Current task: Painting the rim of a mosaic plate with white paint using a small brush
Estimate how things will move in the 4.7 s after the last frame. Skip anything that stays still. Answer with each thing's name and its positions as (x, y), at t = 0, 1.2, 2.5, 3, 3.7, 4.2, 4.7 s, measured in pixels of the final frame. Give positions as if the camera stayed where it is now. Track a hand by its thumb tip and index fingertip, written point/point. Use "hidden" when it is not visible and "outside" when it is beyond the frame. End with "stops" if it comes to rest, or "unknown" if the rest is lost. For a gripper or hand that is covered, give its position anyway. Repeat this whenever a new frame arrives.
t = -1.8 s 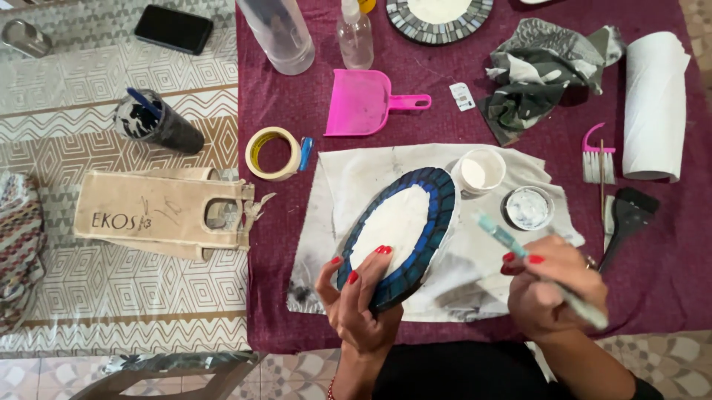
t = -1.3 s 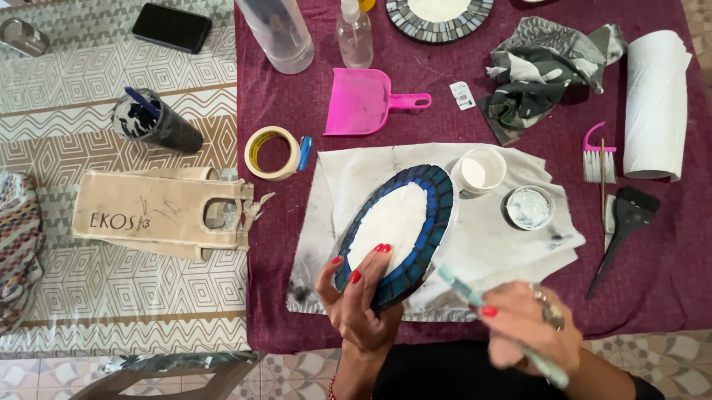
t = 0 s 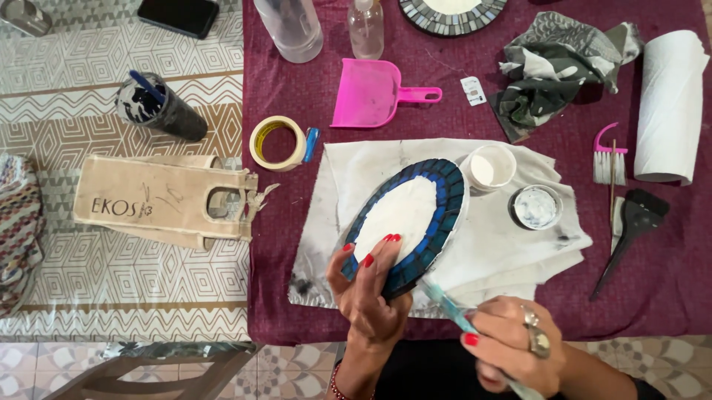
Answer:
blue-rimmed mosaic plate: (403, 227) (408, 228) (410, 228) (411, 235) (417, 243) (441, 243) (444, 247)
small teal paintbrush: (484, 341) (509, 333) (507, 308) (563, 215) (467, 230) (489, 190) (517, 167)
left hand: (391, 264)/(379, 264) (379, 265)/(396, 249) (378, 261)/(400, 248) (384, 261)/(400, 251) (406, 269)/(408, 268) (429, 287)/(306, 258) (422, 273)/(343, 211)
right hand: (485, 359)/(479, 338) (517, 345)/(512, 335) (497, 320)/(509, 318) (473, 290)/(494, 244) (460, 252)/(428, 247) (491, 234)/(446, 199) (496, 252)/(451, 184)

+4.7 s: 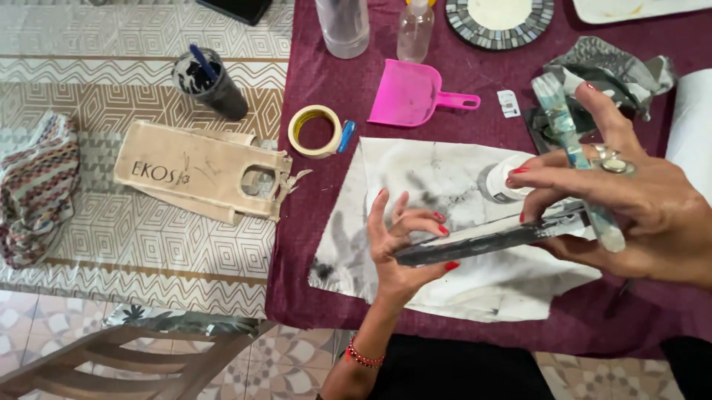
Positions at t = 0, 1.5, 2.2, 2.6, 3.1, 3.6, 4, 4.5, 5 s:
blue-rimmed mosaic plate: (489, 236) (487, 236) (450, 220) (461, 232) (451, 226) (448, 228) (448, 230) stops
small teal paintbrush: (577, 162) (574, 178) (559, 191) (562, 187) (614, 188) (586, 315) (574, 304) (598, 277) (598, 261)
left hand: (460, 262)/(388, 195) (426, 246)/(431, 237) (407, 243)/(410, 234) (422, 249)/(387, 230) (406, 251)/(375, 236) (413, 263)/(411, 249) (416, 273)/(410, 253) (424, 280)/(390, 260) (419, 274)/(387, 262)
right hand: (543, 244)/(512, 173) (548, 214)/(547, 170) (545, 196)/(547, 178) (554, 182)/(554, 172) (634, 201)/(622, 193) (615, 347)/(607, 327) (592, 325)/(593, 316) (629, 297)/(610, 286) (630, 272)/(610, 268)

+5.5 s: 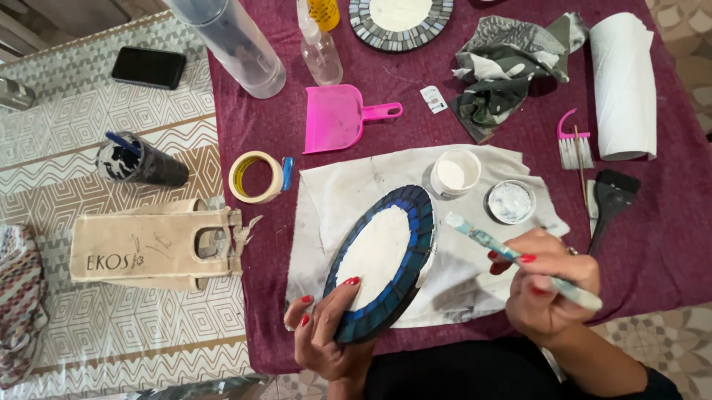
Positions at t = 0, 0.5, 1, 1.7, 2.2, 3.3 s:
small teal paintbrush: (523, 261) (514, 318) (513, 297) (525, 248) (516, 225) (525, 320)
left hand: (357, 304)/(316, 313) (353, 307)/(339, 295) (363, 311)/(318, 316) (354, 314)/(351, 291) (367, 317)/(315, 317) (367, 304)/(350, 289)
right hand: (540, 277)/(531, 263) (529, 332)/(517, 320) (535, 317)/(522, 303) (554, 247)/(537, 251) (544, 221)/(528, 225) (532, 339)/(528, 334)

